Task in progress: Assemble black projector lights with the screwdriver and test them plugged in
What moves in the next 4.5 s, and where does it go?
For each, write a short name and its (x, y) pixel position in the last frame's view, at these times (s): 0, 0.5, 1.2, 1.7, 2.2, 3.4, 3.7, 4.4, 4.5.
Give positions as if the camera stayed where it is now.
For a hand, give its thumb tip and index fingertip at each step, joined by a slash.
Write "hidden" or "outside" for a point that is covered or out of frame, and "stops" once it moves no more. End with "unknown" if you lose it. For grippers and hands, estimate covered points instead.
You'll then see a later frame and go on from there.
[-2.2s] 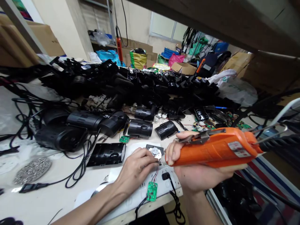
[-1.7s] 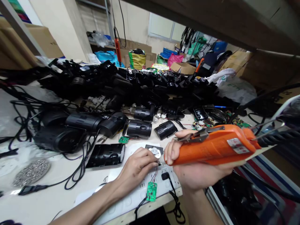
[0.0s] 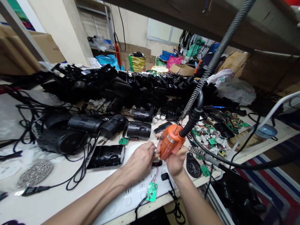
orange electric screwdriver: (171, 141) (172, 142) (174, 144) (179, 135) (170, 136) (186, 115) stops
black square light base: (157, 161) (153, 162) (156, 160) (158, 158) (157, 161) (158, 159) (161, 155) (166, 149) (166, 149)
green circuit board with red wires: (152, 192) (152, 192) (152, 192) (152, 192) (152, 192) (160, 176) (161, 173) (158, 169) (159, 169)
left hand: (154, 155)/(155, 157) (152, 155)/(154, 157) (151, 158)/(154, 159) (157, 156)/(157, 156) (156, 157)/(157, 156) (160, 147)/(153, 153) (161, 141)/(156, 151) unknown

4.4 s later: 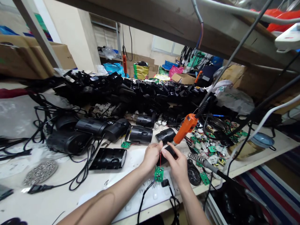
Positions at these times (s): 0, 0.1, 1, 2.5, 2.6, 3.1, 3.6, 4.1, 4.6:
orange electric screwdriver: (186, 128) (186, 128) (186, 128) (186, 128) (186, 128) (186, 128) (187, 124) (181, 137) (177, 137)
black square light base: (166, 154) (166, 154) (166, 152) (152, 160) stops
green circuit board with red wires: (159, 174) (160, 174) (162, 171) (145, 195) stops
right hand: (163, 150)/(167, 142) (163, 149)/(167, 142) (163, 148)/(168, 139) (161, 154)/(152, 150) (160, 153)/(152, 152) (177, 165)/(169, 158) (173, 127)/(183, 120) (181, 141)/(175, 135) (192, 140)/(169, 134)

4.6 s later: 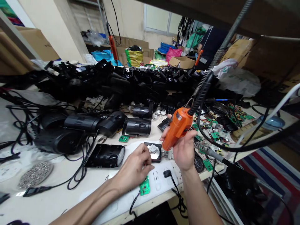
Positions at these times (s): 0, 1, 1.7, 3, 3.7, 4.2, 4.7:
orange electric screwdriver: (177, 128) (180, 132) (187, 131) (163, 127) (189, 127) (180, 128) (183, 126)
left hand: (153, 165)/(150, 167) (154, 157)/(156, 144) (156, 153)/(156, 144) (155, 156)/(156, 144) (153, 153)/(156, 148) stops
right hand: (195, 131)/(167, 125) (192, 133)/(164, 125) (199, 131)/(166, 124) (177, 127)/(147, 123) (204, 128)/(179, 122) (192, 130)/(170, 128) (197, 130)/(172, 125)

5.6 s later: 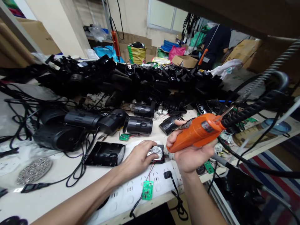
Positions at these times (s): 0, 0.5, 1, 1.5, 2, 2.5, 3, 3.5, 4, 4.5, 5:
orange electric screwdriver: (196, 133) (191, 132) (192, 133) (186, 134) (182, 132) (178, 130) (183, 128) (178, 129) (177, 129) (174, 126) (161, 121)
right hand: (218, 136)/(177, 124) (212, 137)/(174, 125) (216, 136)/(174, 126) (210, 135)/(169, 127) (207, 133)/(166, 127) (201, 129)/(163, 128) (207, 128)/(165, 124) (201, 127)/(164, 125) (200, 128)/(163, 125) (198, 125)/(162, 125) (183, 114)/(153, 123)

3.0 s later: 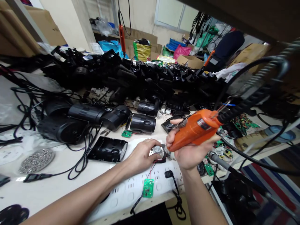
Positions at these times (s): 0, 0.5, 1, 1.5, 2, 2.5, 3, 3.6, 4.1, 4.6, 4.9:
orange electric screwdriver: (195, 130) (187, 130) (186, 130) (183, 127) (169, 121) (188, 132) (192, 135) (171, 132) (202, 136) (191, 140) (210, 130)
left hand: (160, 155)/(162, 147) (160, 155)/(161, 147) (160, 156)/(161, 149) (160, 156)/(161, 148) (161, 156)/(162, 147) (160, 155)/(162, 148) (159, 155)/(162, 149) (156, 155)/(159, 151) (159, 154)/(159, 150) (160, 148)/(159, 145) (157, 149)/(156, 142)
right hand: (217, 131)/(172, 124) (209, 130)/(170, 125) (209, 130)/(169, 125) (206, 127)/(168, 125) (191, 115)/(158, 122) (212, 131)/(171, 129) (225, 137)/(169, 127) (194, 130)/(156, 130) (222, 138)/(172, 128) (214, 143)/(172, 133) (230, 137)/(190, 122)

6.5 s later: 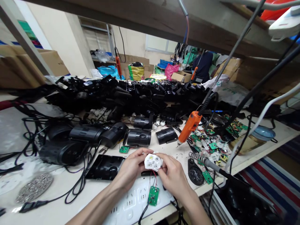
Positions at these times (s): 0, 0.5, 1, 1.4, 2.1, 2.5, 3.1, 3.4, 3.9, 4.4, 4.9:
green circuit board with red wires: (153, 196) (153, 197) (154, 199) (154, 205) stops
small silver motor: hidden hidden hidden (165, 166) (160, 185) (139, 188) (145, 191) (145, 191) (146, 192) hidden hidden
gray soldering iron: (211, 165) (211, 165) (211, 165) (211, 165) (211, 165) (211, 165) (211, 165) (215, 166) (195, 216) (159, 185) (164, 182)
left hand: (151, 155)/(152, 153) (150, 157)/(151, 154) (149, 157)/(153, 156) (149, 159)/(152, 159) (148, 160)/(149, 158) (143, 184)/(143, 178) (144, 180)/(152, 178) (142, 182)/(149, 183) (144, 182)/(151, 181) (145, 181)/(152, 185) (148, 178)/(146, 184)
right hand: (163, 168)/(154, 156) (162, 167)/(152, 157) (162, 167)/(151, 156) (167, 169)/(162, 159) (158, 189)/(155, 183) (141, 205)/(132, 204) (218, 176)/(220, 170) (213, 163)/(210, 159) (189, 208)/(190, 196) (162, 175)/(146, 163) (156, 171)/(151, 160)

